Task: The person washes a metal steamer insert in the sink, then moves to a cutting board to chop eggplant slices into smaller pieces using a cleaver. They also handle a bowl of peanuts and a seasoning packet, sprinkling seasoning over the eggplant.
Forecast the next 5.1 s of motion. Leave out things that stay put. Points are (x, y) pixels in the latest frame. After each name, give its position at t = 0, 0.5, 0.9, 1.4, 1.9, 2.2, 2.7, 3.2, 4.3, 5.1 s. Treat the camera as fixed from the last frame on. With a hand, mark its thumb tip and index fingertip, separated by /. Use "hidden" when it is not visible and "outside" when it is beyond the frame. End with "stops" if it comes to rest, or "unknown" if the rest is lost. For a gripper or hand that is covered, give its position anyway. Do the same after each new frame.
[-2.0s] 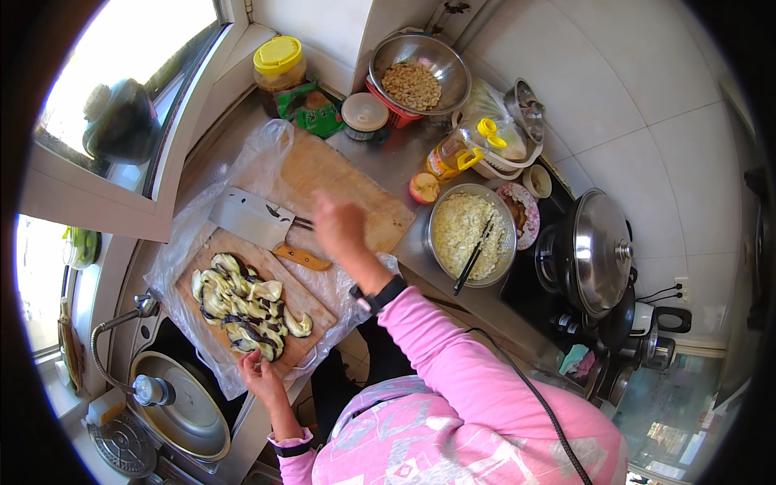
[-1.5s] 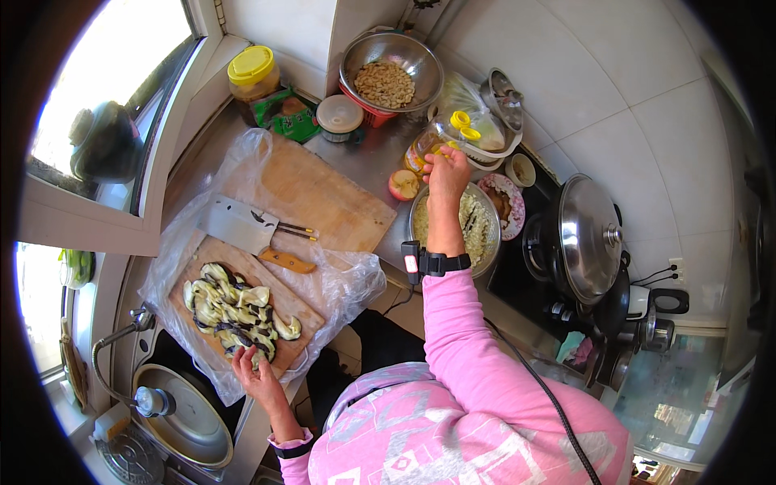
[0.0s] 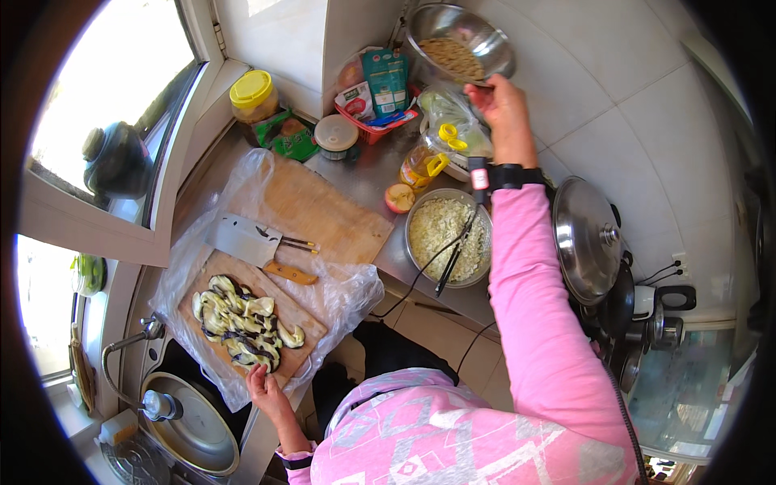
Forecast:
steel colander bowl of peanuts: (460, 46) (314, 185) (256, 263) (281, 342) (272, 349) (260, 367) (247, 398) (249, 405) (249, 430) (248, 428)
teal seasoning packet: (386, 82) (386, 82) (386, 82) (394, 64) (400, 99) (409, 56) (315, 182) (319, 167) (233, 312) (283, 338)
left hand: (270, 378)/(267, 368) (279, 302)/(297, 290) (263, 328)/(264, 315) (285, 392)/(275, 369) (283, 399)/(271, 375) (278, 417)/(267, 392) (271, 443)/(261, 423) (275, 449)/(266, 430) (279, 466)/(270, 450) (276, 465)/(268, 449)
right hand: (489, 77)/(477, 78) (384, 189)/(380, 191) (333, 161)/(328, 164) (364, 68)/(399, 66) (399, 77)/(406, 80) (417, 60)/(412, 71) (320, 186)/(322, 178) (317, 195)/(323, 179) (261, 319)/(261, 300) (307, 344)/(310, 330)

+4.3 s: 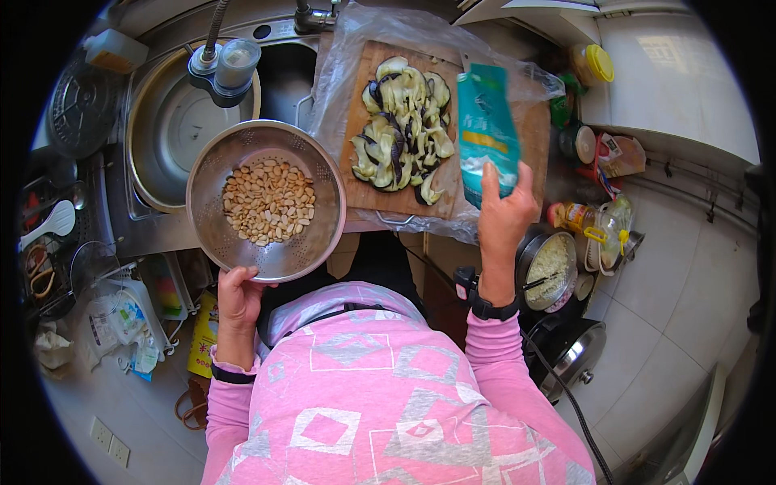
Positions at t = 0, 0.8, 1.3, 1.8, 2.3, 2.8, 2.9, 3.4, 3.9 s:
teal seasoning packet: (487, 133) (466, 192) (459, 221) (465, 199) (453, 142) (470, 131) (471, 134) (464, 165) (454, 165)
right hand: (488, 166)/(504, 158) (473, 220)/(484, 215) (465, 244)/(475, 240) (470, 221)/(479, 219) (460, 166)/(471, 163) (478, 153)/(488, 151) (477, 157)/(487, 155) (474, 186)/(482, 184) (464, 191)/(473, 188)

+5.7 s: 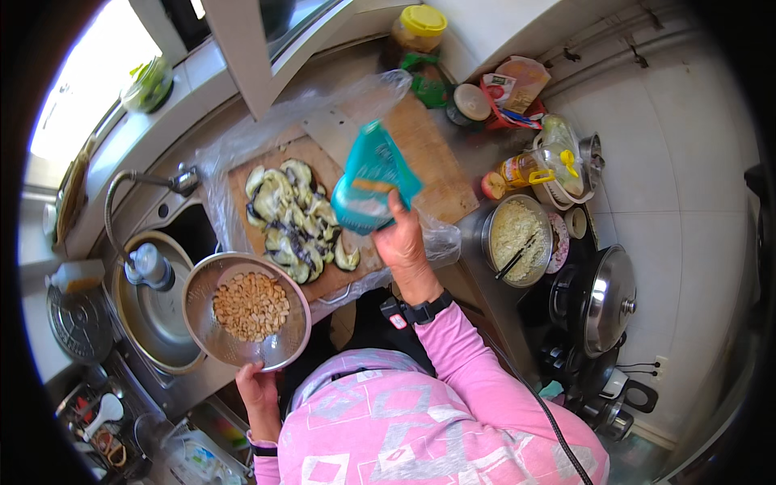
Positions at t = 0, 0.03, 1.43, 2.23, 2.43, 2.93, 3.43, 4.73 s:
cleaver with wooden handle: (332, 139) (332, 139) (332, 139) (332, 139) (332, 139) (332, 139) (345, 142) (289, 242)
steel colander bowl of peanuts: (246, 312) (247, 310) (368, 168) (544, 102) stops
teal seasoning packet: (375, 179) (391, 164) (539, 68) stops
left hand: (257, 365)/(258, 347) (258, 365)/(258, 346) (318, 254)/(311, 227) (314, 296)/(318, 285) (308, 302)/(311, 292) (278, 304)/(277, 293) (289, 280)/(277, 261) (286, 281)/(277, 276)
right hand: (394, 192)/(383, 177) (413, 181)/(399, 167) (422, 170)/(406, 189) (533, 120)/(528, 119) (526, 119)/(521, 118) (406, 189)/(405, 174) (380, 187)/(382, 166) (324, 282)/(333, 269)

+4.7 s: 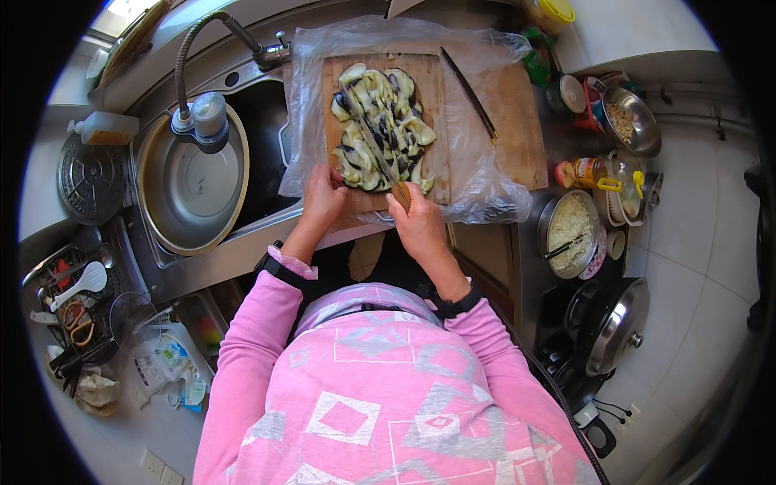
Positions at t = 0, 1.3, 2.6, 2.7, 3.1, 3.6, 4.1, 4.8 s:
cleaver with wooden handle: (372, 143) (442, 100) (397, 114) (400, 112) (395, 110) (381, 125) (398, 123) (405, 114)
left hand: (341, 187)/(335, 179) (337, 106)/(334, 91) (365, 151)/(370, 133) (349, 157)/(351, 138) (337, 186)/(334, 163) (339, 179)/(335, 155) (345, 182)/(338, 150) (352, 187)/(338, 148)
right hand: (391, 196)/(403, 187) (445, 150)/(453, 159) (411, 171)/(425, 170) (408, 171)/(422, 172) (401, 173)/(415, 173) (392, 189)/(407, 189) (404, 184)/(420, 188) (412, 166)/(425, 173)

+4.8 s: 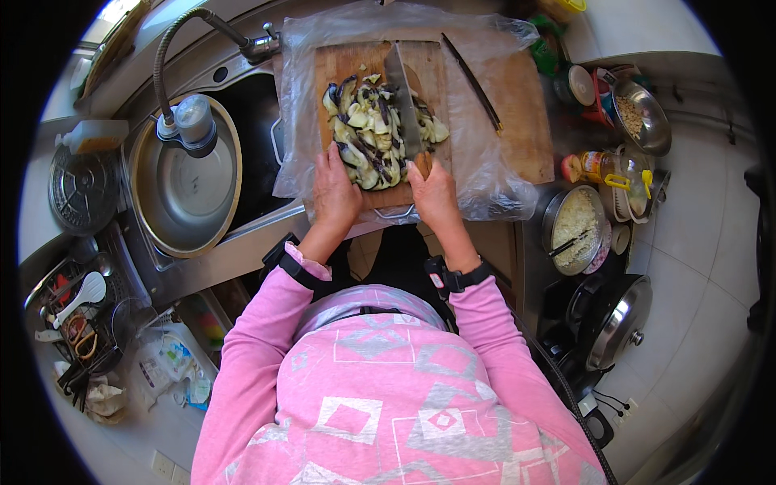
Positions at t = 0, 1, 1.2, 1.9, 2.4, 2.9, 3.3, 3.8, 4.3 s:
cleaver with wooden handle: (404, 107) (414, 102) (397, 108) (388, 111) (397, 108) (396, 103) (441, 117) (387, 118) (386, 104)
left hand: (349, 183)/(333, 143) (371, 118)/(371, 102) (352, 123)/(354, 109) (331, 183)/(331, 166) (332, 186)/(332, 168) (331, 185)/(332, 167) (334, 187)/(333, 169) (347, 181)/(339, 160) (344, 185)/(342, 167)
right hand: (413, 162)/(426, 168) (412, 168)/(425, 172) (404, 170)/(419, 176) (396, 180)/(415, 182) (401, 176)/(420, 180) (399, 169)/(416, 174) (437, 175)/(451, 184) (402, 174)/(419, 179) (395, 167)/(411, 172)

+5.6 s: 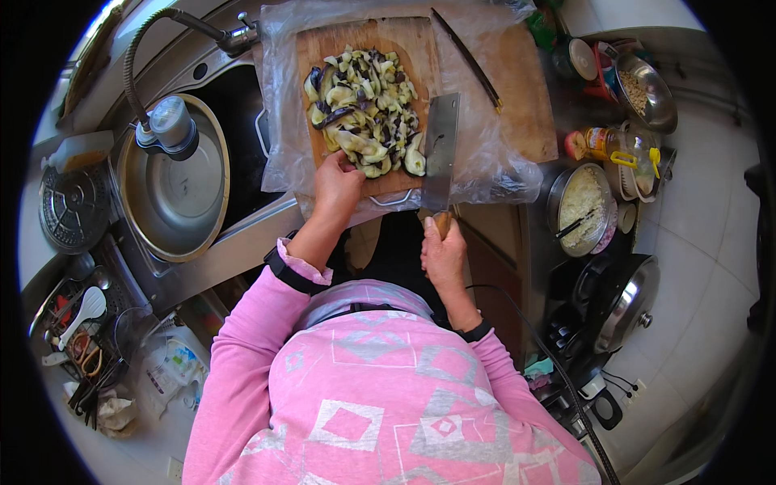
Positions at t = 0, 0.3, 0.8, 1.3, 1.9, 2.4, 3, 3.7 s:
cleaver with wooden handle: (440, 158) (421, 116) (365, 87) (365, 99) (379, 91) (423, 86) (383, 89) (408, 92)
pile of eggplant slices: (364, 112) (361, 100) (362, 98) (358, 101) (360, 104) (366, 96) (370, 95) (379, 72)
left hand: (362, 175)/(347, 152) (390, 157)/(368, 135) (343, 107)/(335, 93) (325, 122)/(313, 104) (322, 115)/(304, 91) (371, 109)/(359, 85) (316, 93)/(318, 75) (363, 85)/(369, 76)
right hand: (430, 217)/(431, 227) (400, 179)/(400, 189) (383, 150)/(401, 153) (380, 163)/(399, 165) (394, 160)/(413, 161) (421, 157)/(435, 160) (392, 159)/(409, 162) (419, 158)/(433, 163)

